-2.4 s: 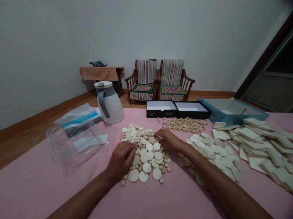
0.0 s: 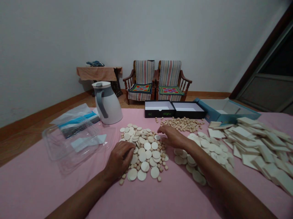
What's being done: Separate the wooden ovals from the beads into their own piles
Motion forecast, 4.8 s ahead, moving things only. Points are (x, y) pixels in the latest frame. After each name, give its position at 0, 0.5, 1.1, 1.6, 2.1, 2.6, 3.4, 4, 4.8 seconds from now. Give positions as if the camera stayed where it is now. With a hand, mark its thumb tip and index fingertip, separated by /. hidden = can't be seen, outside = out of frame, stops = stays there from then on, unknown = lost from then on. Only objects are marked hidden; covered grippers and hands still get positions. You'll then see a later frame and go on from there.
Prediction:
right hand: (164, 138)/(158, 135) (161, 140)/(156, 137) (178, 141)/(172, 140) (165, 142)/(161, 141) (173, 132)/(165, 127) (170, 146)/(165, 145) (163, 134)/(158, 132) (161, 134)/(158, 133) (175, 136)/(175, 141)

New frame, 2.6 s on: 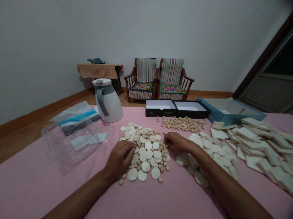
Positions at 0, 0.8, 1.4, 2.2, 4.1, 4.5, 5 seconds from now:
right hand: (171, 145)/(167, 145) (164, 133)/(159, 131) (162, 134)/(159, 132) (176, 136)/(177, 141) (171, 134)/(168, 131) stops

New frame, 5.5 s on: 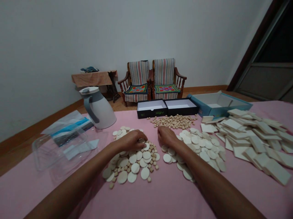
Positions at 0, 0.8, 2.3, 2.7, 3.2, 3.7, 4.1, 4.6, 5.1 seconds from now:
left hand: (146, 145)/(148, 142) (130, 152)/(134, 147) stops
right hand: (160, 134)/(158, 133) (152, 142)/(147, 139) (158, 143)/(153, 143) (159, 139)/(154, 138) (156, 148)/(152, 146) (161, 136)/(157, 136) (160, 139)/(157, 138) (159, 151)/(155, 153) (161, 133)/(157, 131)

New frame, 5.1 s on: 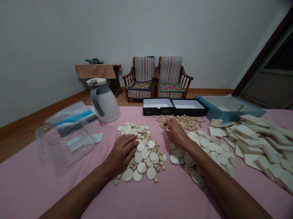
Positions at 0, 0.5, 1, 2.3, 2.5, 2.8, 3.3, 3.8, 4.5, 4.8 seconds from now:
left hand: (135, 149)/(140, 144) (135, 149)/(140, 144) (135, 149)/(140, 144) (135, 149)/(140, 144) (135, 149)/(140, 144) (135, 149)/(140, 144) (135, 149)/(140, 144) (135, 149)/(140, 144) (145, 144)/(149, 137) (160, 132)/(156, 122)
right hand: (169, 133)/(164, 130) (160, 145)/(157, 143) (165, 153)/(161, 150) (160, 148)/(156, 147) (163, 141)/(159, 140) (173, 134)/(169, 134) (160, 132)/(156, 129) (156, 144)/(151, 142) (187, 141)/(183, 142) (180, 152)/(175, 151)

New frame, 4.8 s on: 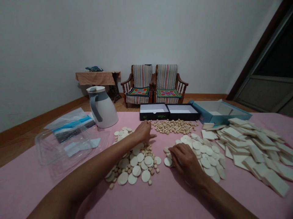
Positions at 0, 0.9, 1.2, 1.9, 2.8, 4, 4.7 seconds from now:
left hand: (156, 136)/(152, 127) (168, 131)/(169, 132) (173, 136)/(175, 137) (127, 129)/(129, 129) (142, 136)/(144, 138) (129, 167)/(134, 163) (128, 166)/(133, 164)
right hand: (173, 155)/(168, 153) (173, 156)/(167, 155) (173, 156)/(167, 155) (162, 156)/(157, 157) (164, 153)/(160, 148) (183, 140)/(182, 138) (159, 150)/(156, 146)

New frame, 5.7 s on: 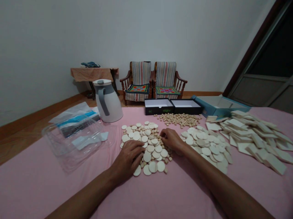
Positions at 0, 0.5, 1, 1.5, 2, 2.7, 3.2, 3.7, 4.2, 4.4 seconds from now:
small wooden bead: (161, 136) (174, 121) hidden hidden hidden hidden hidden hidden hidden hidden
right hand: (163, 138)/(160, 138) (176, 122)/(171, 119) (169, 141)/(165, 141) (166, 135)/(162, 134) (166, 135)/(163, 133) (169, 134)/(166, 135) (160, 135)/(154, 132) (170, 131)/(166, 130) (161, 135)/(156, 134) (162, 134)/(158, 133)

